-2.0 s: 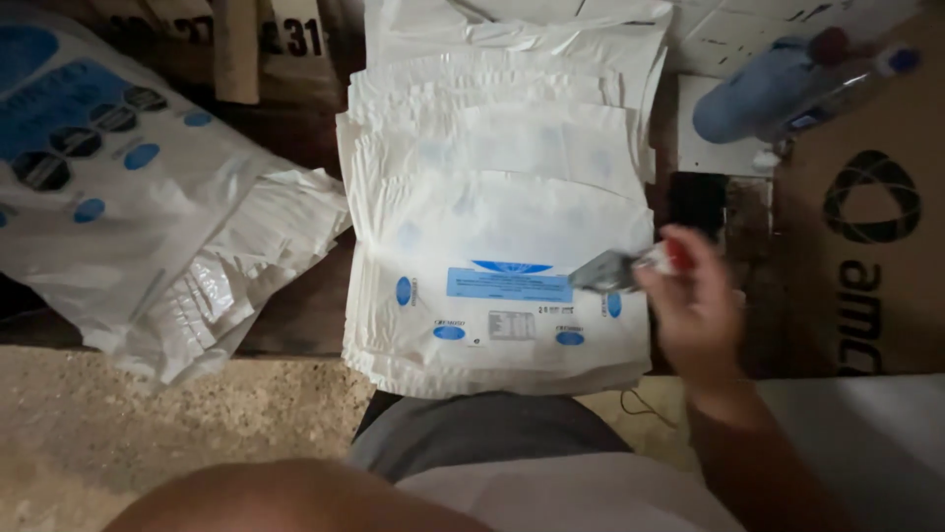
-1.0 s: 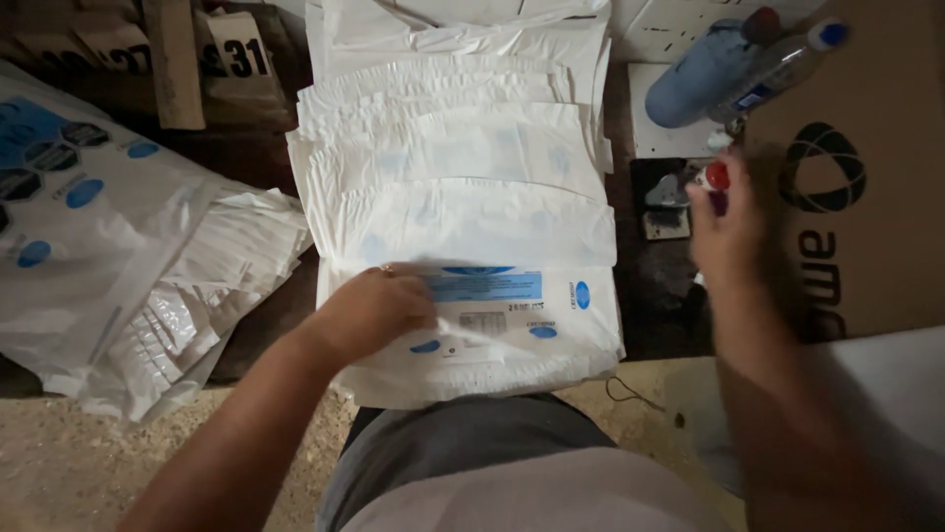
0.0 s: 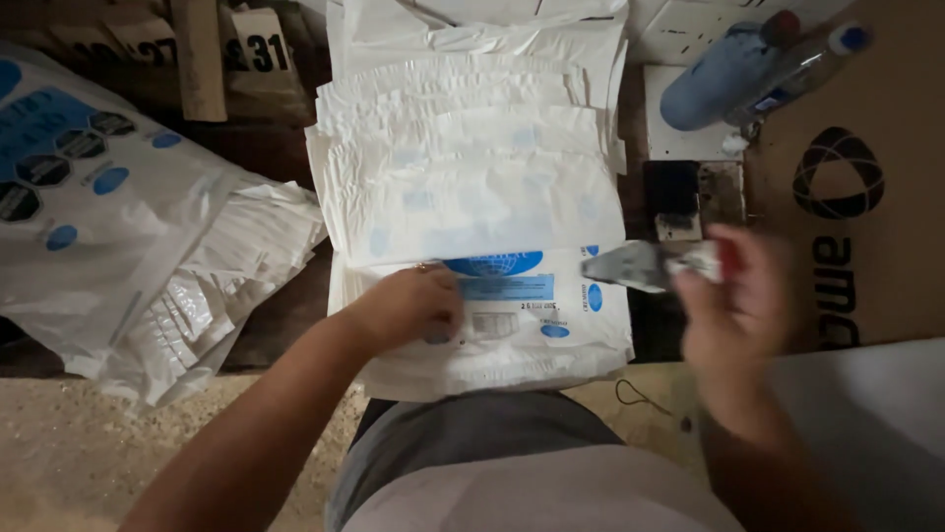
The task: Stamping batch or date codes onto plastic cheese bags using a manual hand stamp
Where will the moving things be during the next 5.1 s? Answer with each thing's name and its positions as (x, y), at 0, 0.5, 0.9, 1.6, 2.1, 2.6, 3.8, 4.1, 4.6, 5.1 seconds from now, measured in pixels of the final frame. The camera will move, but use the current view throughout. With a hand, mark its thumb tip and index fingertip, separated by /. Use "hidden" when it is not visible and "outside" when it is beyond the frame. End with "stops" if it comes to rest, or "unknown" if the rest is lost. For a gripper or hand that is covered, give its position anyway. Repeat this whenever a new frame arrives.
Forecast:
red-handled hand stamp: (661, 266) (687, 311) (693, 323) (542, 278) (745, 178) (707, 186) (673, 276) (644, 335) (568, 272) (633, 227)
white and blue plastic bag: (487, 303) (487, 303) (487, 304) (485, 219) (485, 219) hidden hidden hidden hidden hidden
white and blue plastic bag: hidden hidden hidden (486, 308) (482, 300) (498, 274) (475, 221) hidden hidden hidden
white and blue plastic bag: hidden hidden hidden hidden hidden (483, 324) (478, 308) (485, 287) (486, 181) hidden
left hand: (440, 332)/(446, 336) (469, 380)/(483, 332) (460, 340)/(453, 352) (462, 364)/(468, 338) (450, 358)/(450, 351) (435, 272)/(436, 283) (447, 356)/(445, 349) (447, 276)/(447, 283) (408, 164)/(394, 156) (451, 337)/(464, 307)
right hand: (687, 268)/(715, 240) (705, 327)/(739, 287) (713, 342)/(760, 306) (533, 288)/(549, 252) (757, 179)/(800, 148) (706, 192)/(737, 159) (705, 286)/(732, 252) (673, 349)/(690, 302) (565, 283)/(586, 248) (648, 220)/(676, 185)

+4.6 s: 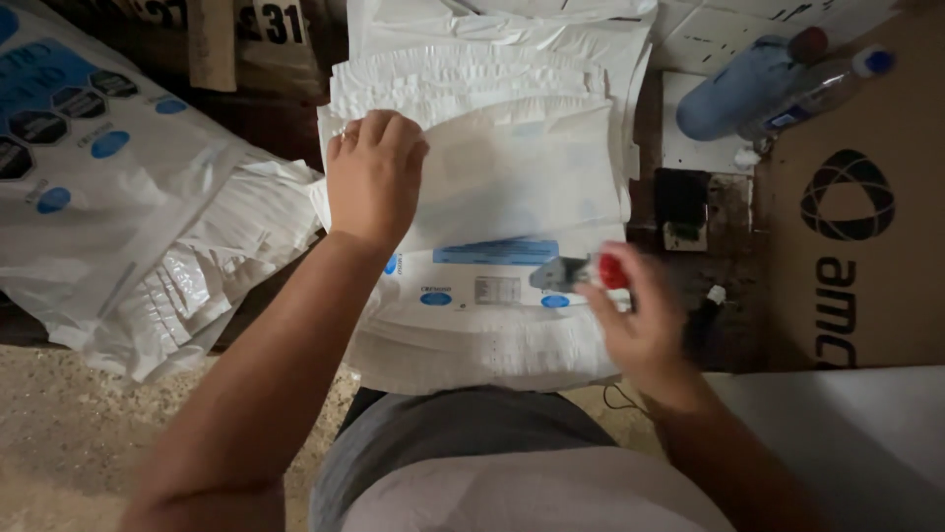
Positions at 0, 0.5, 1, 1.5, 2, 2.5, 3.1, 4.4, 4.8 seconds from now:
red-handled hand stamp: (579, 273) (647, 233) (585, 281) (617, 218) (738, 197) (718, 192) (550, 263) (661, 250) (563, 291)
white and blue plastic bag: (490, 281) (495, 279) (512, 182) hidden hidden hidden hidden hidden hidden
white and blue plastic bag: hidden hidden (491, 269) (495, 265) (500, 265) (510, 187) hidden hidden hidden
white and blue plastic bag: hidden hidden hidden hidden hidden hidden hidden (492, 280) (510, 185)
left hand: (422, 151)/(409, 141) (453, 331)/(469, 301) (443, 169)/(435, 165) (454, 321)/(473, 287) (429, 288)/(435, 284) (432, 195)/(421, 192) (484, 238)/(491, 237) (452, 302)/(452, 299) (440, 181)/(433, 170)
right hand: (575, 285)/(600, 251) (663, 228)/(695, 194) (583, 295)/(607, 256) (627, 215)/(653, 181) (744, 199)/(778, 169) (719, 192)/(752, 165) (540, 274)/(563, 235) (692, 257)/(715, 213) (559, 301)/(572, 274)

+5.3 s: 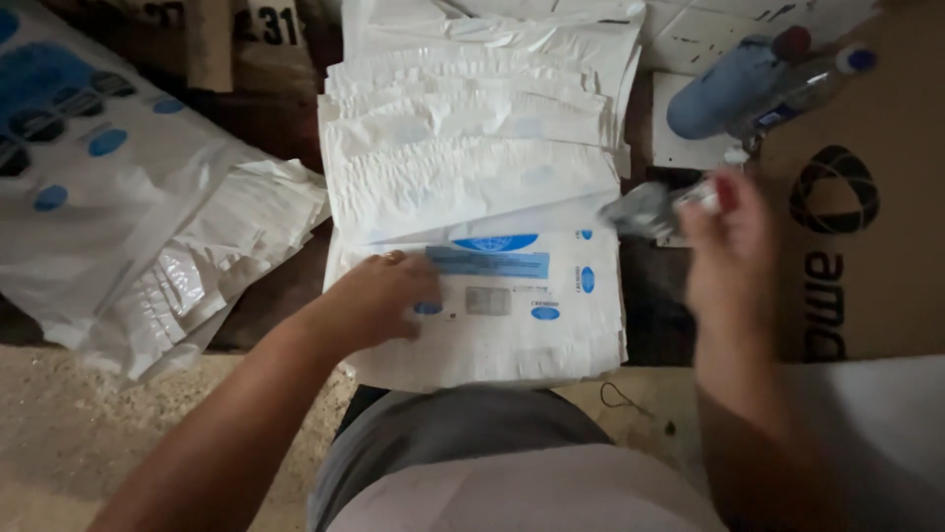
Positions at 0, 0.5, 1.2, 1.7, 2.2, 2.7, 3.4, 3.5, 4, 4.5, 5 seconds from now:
red-handled hand stamp: (669, 207) (698, 204) (588, 265) (611, 235) (550, 288) (636, 243) (542, 269) (548, 258) (729, 189) (697, 203) (687, 215)
white and blue plastic bag: (480, 281) (492, 277) (501, 172) hidden hidden hidden hidden hidden hidden hidden hidden
white and blue plastic bag: hidden hidden (487, 276) (484, 275) (496, 183) hidden hidden hidden hidden hidden hidden
white and blue plastic bag: hidden hidden hidden hidden (481, 282) (488, 280) (506, 181) (498, 188) hidden hidden hidden
white and blue plastic bag: hidden hidden hidden hidden hidden hidden (487, 277) (487, 277) (488, 273) (516, 211) (493, 162)
left hand: (412, 333)/(439, 305) (428, 281)/(432, 277) (452, 183)/(433, 109) (419, 302)/(427, 289) (402, 165)/(385, 140) (448, 309)/(447, 303) (474, 160)/(469, 134) (502, 238)/(518, 226) (433, 309)/(443, 293) (438, 218)/(438, 222) (410, 139)/(400, 115)
right hand: (686, 209)/(710, 172) (701, 206)/(733, 181) (597, 270)/(614, 232) (625, 236)/(655, 198) (544, 300)/(565, 261) (654, 236)/(682, 201) (533, 280)/(553, 244) (537, 267)/(558, 235) (743, 189)/(781, 158) (701, 204)/(729, 178) (696, 214)/(736, 183)

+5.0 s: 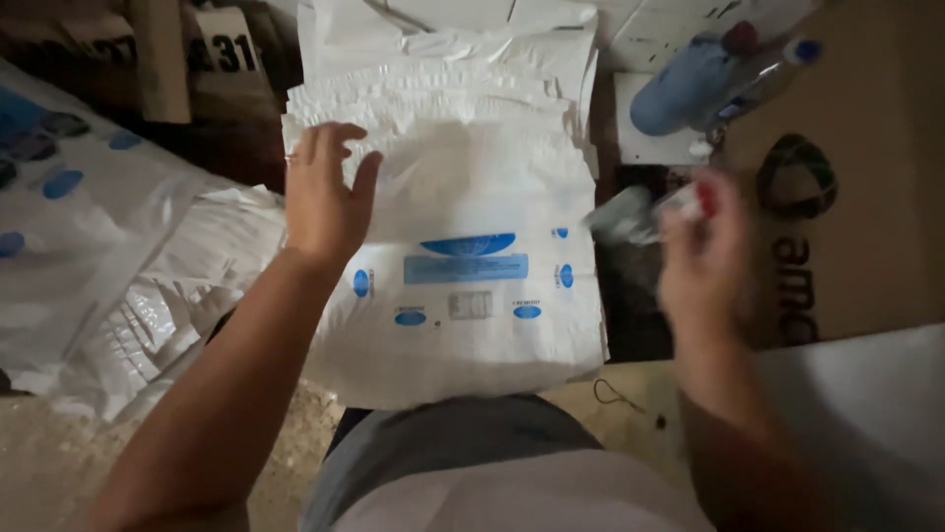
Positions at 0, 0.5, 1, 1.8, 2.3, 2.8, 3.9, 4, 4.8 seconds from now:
red-handled hand stamp: (653, 211) (543, 267) (631, 303) (555, 268) (705, 237) (668, 192) (531, 295) (559, 278) (522, 328)
white and blue plastic bag: (465, 281) (465, 281) (460, 290) (452, 204) hidden hidden hidden hidden hidden
white and blue plastic bag: hidden hidden hidden (462, 304) (461, 298) (463, 296) (459, 196) hidden hidden
white and blue plastic bag: hidden hidden hidden hidden hidden hidden (465, 302) (466, 305) (460, 192)
left hand: (374, 158)/(361, 136) (370, 323)/(399, 263) (373, 311)/(384, 305) (364, 360)/(391, 318) (379, 337)/(399, 320) (341, 372)/(377, 319) (365, 372)/(391, 329) (380, 353)/(396, 332) (414, 361)/(428, 337)
right hand: (661, 210)/(695, 177) (539, 274)/(553, 235) (650, 314)/(677, 273) (560, 264)/(578, 228) (730, 241)/(773, 213) (677, 189)/(701, 160) (530, 304)/(540, 264) (568, 280)/(582, 243) (515, 345)/(525, 308)

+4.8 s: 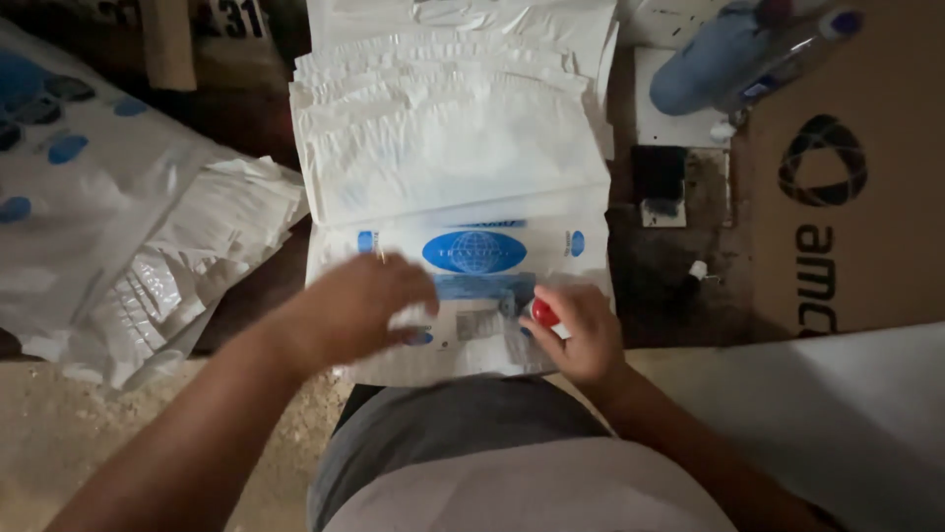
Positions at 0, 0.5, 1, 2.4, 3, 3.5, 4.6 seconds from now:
red-handled hand stamp: (529, 307) (723, 166) (690, 176) (553, 243) (522, 277) (689, 178) (721, 164)
white and blue plastic bag: (470, 288) (470, 288) (473, 286) (469, 163) hidden hidden hidden
white and blue plastic bag: hidden hidden hidden (476, 268) (502, 181) hidden hidden
white and blue plastic bag: hidden hidden hidden hidden (466, 272) (469, 269) (491, 172)
left hand: (418, 335)/(433, 311) (382, 369)/(398, 337) (385, 345)/(383, 338) (436, 292)/(449, 274) (443, 162)/(430, 129) (415, 304)/(433, 289) (444, 206)/(433, 154)
right hand: (520, 325)/(533, 286) (735, 170)/(779, 137) (696, 179)/(726, 151) (549, 248)/(571, 211) (511, 289)/(528, 255) (705, 184)/(742, 146) (733, 164)/(774, 137)

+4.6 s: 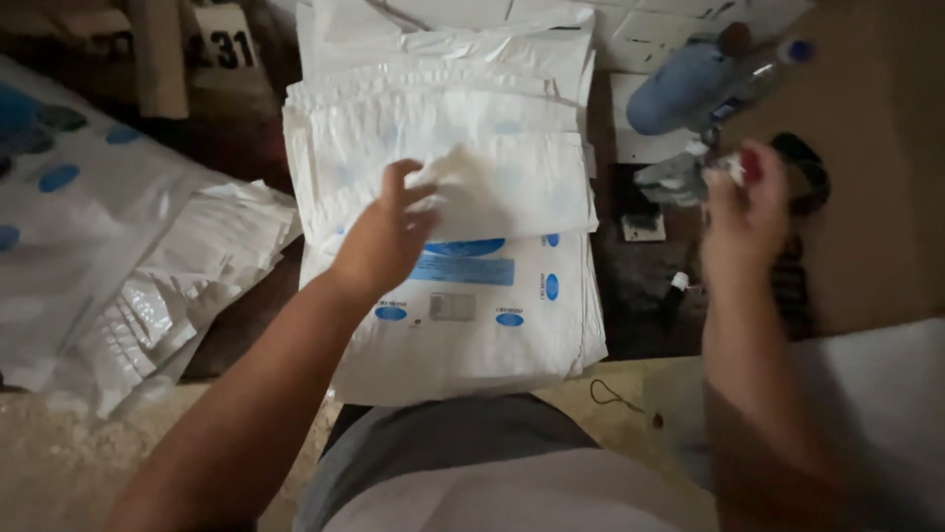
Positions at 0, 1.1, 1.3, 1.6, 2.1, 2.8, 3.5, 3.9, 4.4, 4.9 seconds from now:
red-handled hand stamp: (697, 174) (583, 309) (507, 304) (528, 269) (555, 323) (692, 186) (673, 175) (673, 205) (515, 294) (549, 336)
white and blue plastic bag: (458, 293) (474, 261) (461, 190) hidden hidden hidden hidden hidden hidden hidden
white and blue plastic bag: hidden (442, 310) (442, 310) (455, 299) (487, 221) hidden hidden hidden hidden hidden
white and blue plastic bag: hidden hidden hidden hidden (450, 308) (455, 302) (472, 200) (454, 194) hidden hidden
white and blue plastic bag: hidden hidden hidden hidden hidden hidden (452, 308) (452, 308) (450, 307) (463, 190)
left hand: (435, 224)/(423, 174) (406, 265)/(411, 270) (369, 147)/(358, 131) (411, 351)/(440, 330) (421, 225)/(428, 224) (406, 334)/(412, 332) (443, 253)/(452, 222) (372, 369)/(394, 331) (391, 336)/(399, 320) (332, 157)/(326, 154)
right hand: (708, 175)/(744, 148) (584, 324)/(618, 274) (500, 319)/(514, 289) (530, 272)/(546, 232) (562, 338)/(581, 296) (718, 191)/(750, 157) (678, 177)/(702, 145) (687, 205)/(723, 174) (514, 301)/(524, 262) (556, 356)/(572, 312)

